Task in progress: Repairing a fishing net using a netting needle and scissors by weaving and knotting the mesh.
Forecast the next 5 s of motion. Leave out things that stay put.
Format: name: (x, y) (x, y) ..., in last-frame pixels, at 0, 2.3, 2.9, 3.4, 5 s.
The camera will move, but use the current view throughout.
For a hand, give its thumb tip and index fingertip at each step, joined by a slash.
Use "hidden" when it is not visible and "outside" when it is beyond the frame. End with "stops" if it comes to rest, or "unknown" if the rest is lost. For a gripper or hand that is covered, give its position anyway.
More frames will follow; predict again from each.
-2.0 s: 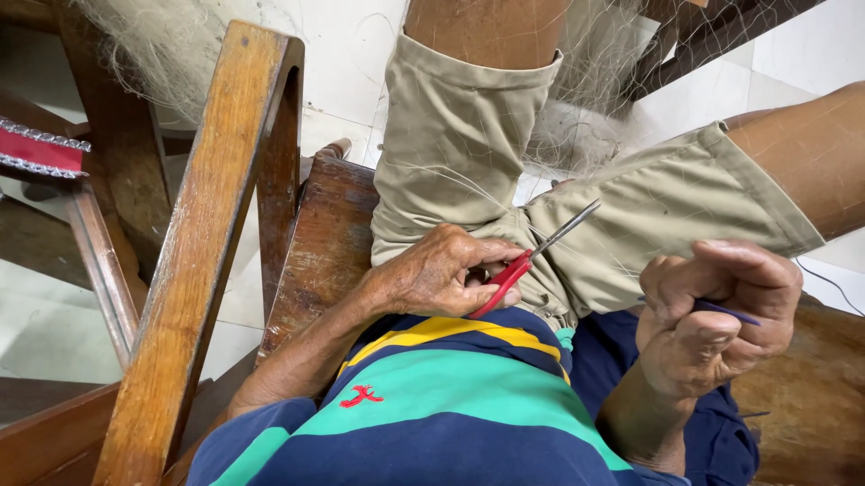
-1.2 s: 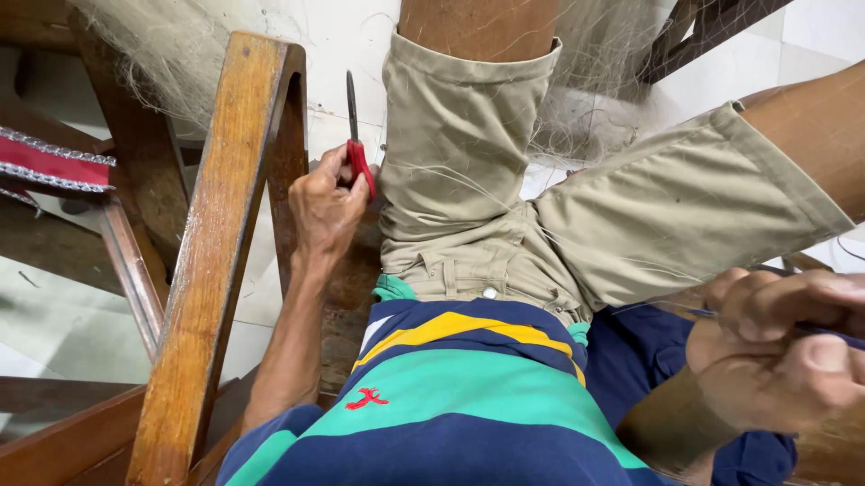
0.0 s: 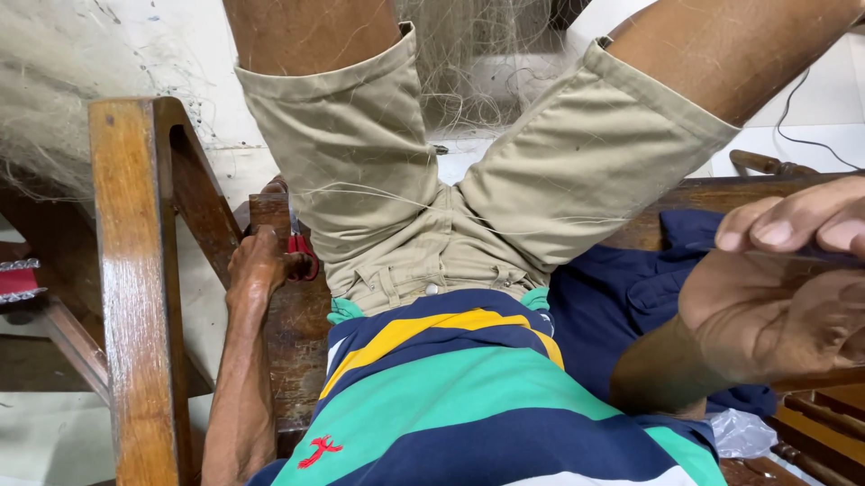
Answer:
translucent nylon fishing net: (500, 115) (442, 77) (458, 86) (477, 83) hidden
left hand: (283, 264)/(275, 252) (371, 177)/(394, 164) (362, 185)/(381, 184) (306, 173)/(318, 176) unknown
right hand: (844, 356)/(841, 235) outside/(563, 459) (527, 183)/(505, 170) (609, 172)/(595, 173) unknown

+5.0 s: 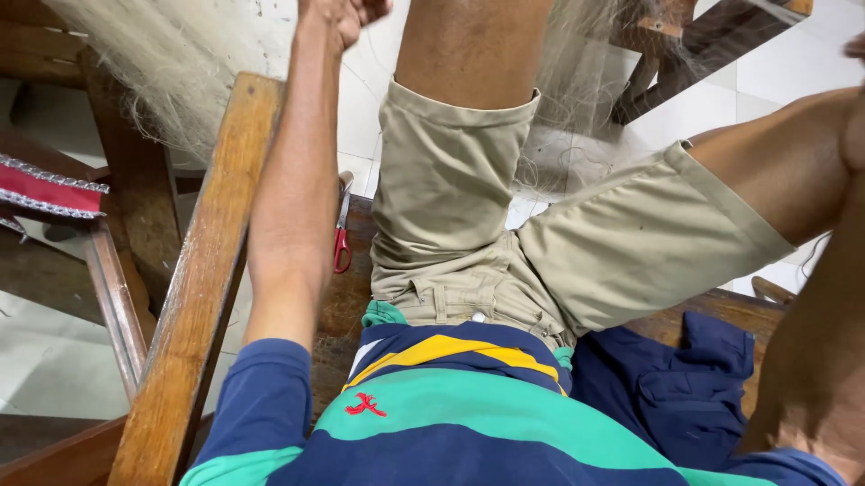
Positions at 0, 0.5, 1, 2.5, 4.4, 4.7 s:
translucent nylon fishing net: hidden hidden (570, 106) (566, 78) (481, 16) (477, 32)
small blue and white net float: hidden hidden (363, 138) hidden (395, 96) (414, 161)

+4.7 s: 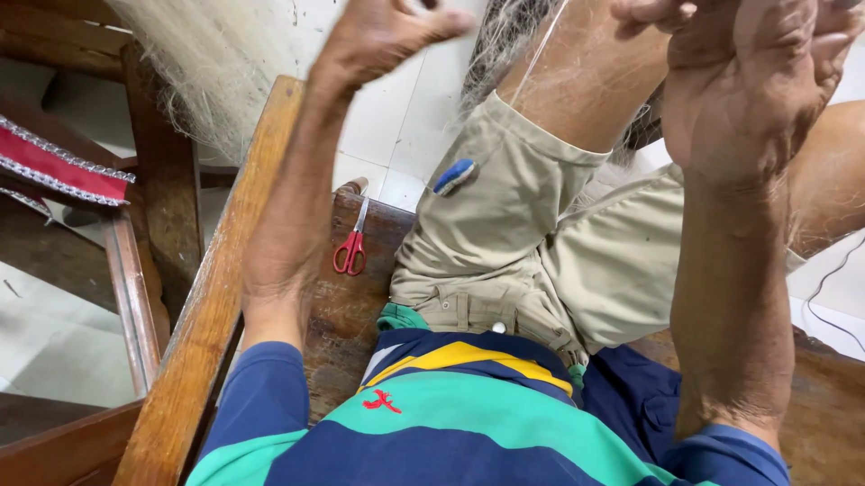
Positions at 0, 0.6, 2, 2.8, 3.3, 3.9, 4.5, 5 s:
translucent nylon fishing net: (527, 61) (536, 71) hidden hidden hidden (660, 115) (637, 157) (625, 165)
small blue and white net float: (454, 175) (436, 169) hidden hidden hidden hidden hidden hidden
right hand: outside (644, 110)/(609, 121) unknown

